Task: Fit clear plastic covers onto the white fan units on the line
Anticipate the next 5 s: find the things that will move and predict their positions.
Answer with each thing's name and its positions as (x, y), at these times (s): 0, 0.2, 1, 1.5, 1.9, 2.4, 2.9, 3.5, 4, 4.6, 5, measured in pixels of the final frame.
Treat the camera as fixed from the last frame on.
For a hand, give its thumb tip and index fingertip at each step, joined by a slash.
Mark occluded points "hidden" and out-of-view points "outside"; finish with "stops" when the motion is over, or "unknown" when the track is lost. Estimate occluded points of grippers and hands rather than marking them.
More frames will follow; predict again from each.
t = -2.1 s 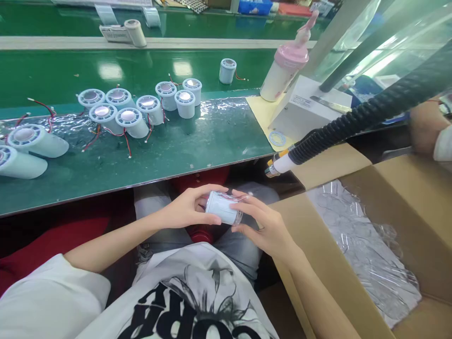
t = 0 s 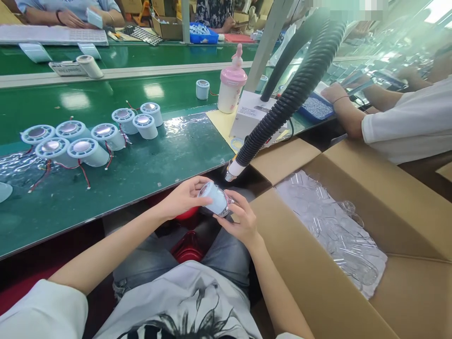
pale blue-white fan unit: (214, 198) (213, 199) (210, 209) (205, 212) (204, 213) (206, 214) (204, 221) (201, 230) (200, 235) (200, 237) (202, 238)
clear plastic cover: (222, 204) (223, 205) (222, 214) (217, 219) (215, 217) (218, 219) (214, 224) (211, 232) (210, 236) (209, 237) (210, 239)
left hand: (216, 202)/(214, 184) (213, 199)/(213, 185) (207, 219)/(210, 193) (201, 219)/(205, 195) (200, 221)/(204, 196) (202, 224)/(206, 196) (195, 246)/(202, 203) (192, 255)/(206, 210) (191, 261)/(207, 214) (190, 264)/(208, 216) (191, 263)/(208, 219)
right hand: (217, 214)/(223, 207) (218, 216)/(224, 204) (224, 229)/(224, 194) (227, 204)/(211, 196) (214, 220)/(210, 197) (227, 213)/(213, 195) (208, 247)/(219, 208) (210, 254)/(214, 222) (210, 256)/(214, 221) (214, 239)/(214, 221) (215, 226)/(216, 226)

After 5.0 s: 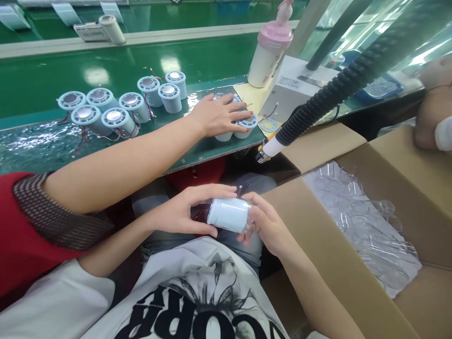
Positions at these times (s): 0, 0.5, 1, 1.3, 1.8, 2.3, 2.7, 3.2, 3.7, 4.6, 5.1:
pale blue-white fan unit: (229, 215) (230, 216) (231, 213) (235, 201) (259, 171) (262, 183) (260, 176) (253, 166) (255, 204) (236, 225) (232, 263)
clear plastic cover: (237, 217) (239, 218) (239, 214) (242, 203) (264, 175) (270, 187) (265, 179) (257, 170) (259, 206) (242, 226) (238, 263)
left hand: (217, 236)/(238, 196) (214, 240)/(238, 197) (220, 234)/(237, 195) (227, 219)/(236, 177) (250, 172)/(253, 154) (253, 176)/(253, 171) (249, 184)/(254, 160) (248, 165)/(250, 150) (233, 221)/(250, 188) (223, 241)/(238, 196) (219, 271)/(237, 219)
right hand: (244, 204)/(240, 205) (244, 190)/(230, 225) (248, 191)/(224, 227) (241, 221)/(246, 188) (255, 184)/(263, 169) (258, 201)/(267, 179) (262, 189)/(263, 174) (255, 175)/(253, 165) (264, 209)/(254, 191) (249, 239)/(242, 210) (243, 268)/(236, 241)

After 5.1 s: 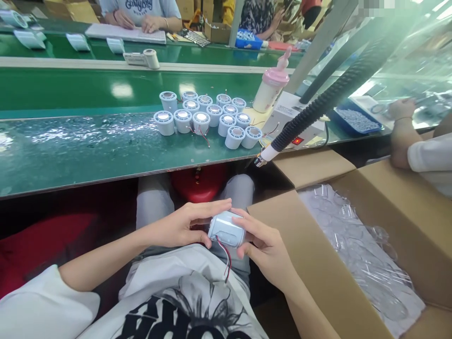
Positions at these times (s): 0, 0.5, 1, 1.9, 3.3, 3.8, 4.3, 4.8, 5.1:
pale blue-white fan unit: (227, 229) (230, 269) (237, 277) outside hidden (162, 76) stops
clear plastic cover: (232, 231) (236, 269) (243, 278) outside hidden (163, 79) stops
pale blue-white fan unit: (164, 122) (164, 122) (164, 122) (164, 122) (164, 122) (159, 126) (167, 164) (209, 215) (221, 204)
clear plastic cover: hidden hidden hidden hidden hidden hidden (273, 211) (236, 203) (231, 208)
left hand: (214, 248)/(234, 203) (217, 288)/(234, 225) (221, 294)/(237, 232) outside/(227, 290) unknown
right hand: (235, 247)/(232, 221) (245, 301)/(256, 240) (242, 297)/(251, 249) outside/(235, 327) (303, 196)/(308, 202) unknown

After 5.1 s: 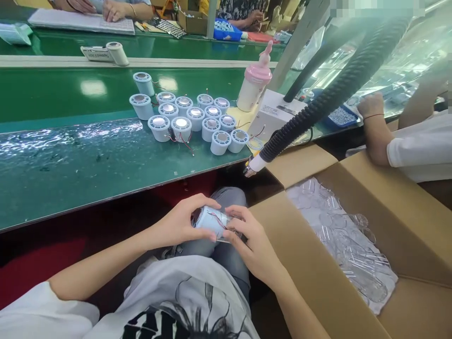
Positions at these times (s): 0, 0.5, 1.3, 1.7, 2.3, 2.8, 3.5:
pale blue-white fan unit: (211, 223) (223, 215) (229, 201) (237, 183) (227, 215) (225, 218) (225, 221)
clear plastic cover: (223, 228) (232, 217) (239, 206) (246, 191) (237, 218) (235, 221) (235, 223)
left hand: (219, 241)/(220, 211) (224, 230)/(229, 201) (228, 211)/(230, 184) (237, 185)/(237, 169) (218, 234)/(235, 198) (212, 241)/(233, 201) (211, 245)/(235, 203)
right hand: (223, 230)/(223, 240) (238, 219)/(238, 219) (236, 219)/(242, 200) (239, 199)/(248, 186) (235, 236)/(240, 208) (239, 231)/(237, 207) (244, 204)/(232, 226)

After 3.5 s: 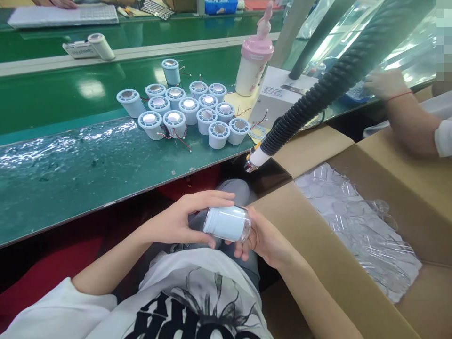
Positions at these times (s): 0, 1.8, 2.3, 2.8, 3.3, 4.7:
pale blue-white fan unit: (226, 223) hidden (154, 65) stops
clear plastic cover: (237, 225) hidden (155, 69) stops
pale blue-white fan unit: (151, 124) (151, 124) (146, 129) (151, 176) (205, 223) (222, 215)
clear plastic cover: hidden hidden hidden (279, 216) (229, 209) (231, 217)
right hand: (245, 204)/(234, 227) (311, 185)/(316, 186) unknown

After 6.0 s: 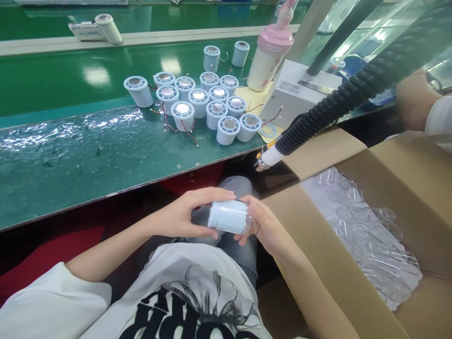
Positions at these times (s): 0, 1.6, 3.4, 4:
pale blue-white fan unit: (228, 217) (230, 207) (181, 49) (181, 49)
clear plastic cover: (238, 218) (234, 210) (181, 53) (181, 53)
pale blue-white fan unit: (183, 116) (183, 116) (193, 190) (205, 215)
clear plastic cover: hidden hidden (248, 225) (229, 210)
left hand: (216, 239)/(236, 197) (222, 222)/(233, 187) (194, 159)/(203, 185) (217, 211)/(220, 213)
right hand: (246, 201)/(239, 210) (230, 228)/(227, 191) (243, 238)/(239, 210) (227, 222)/(221, 219)

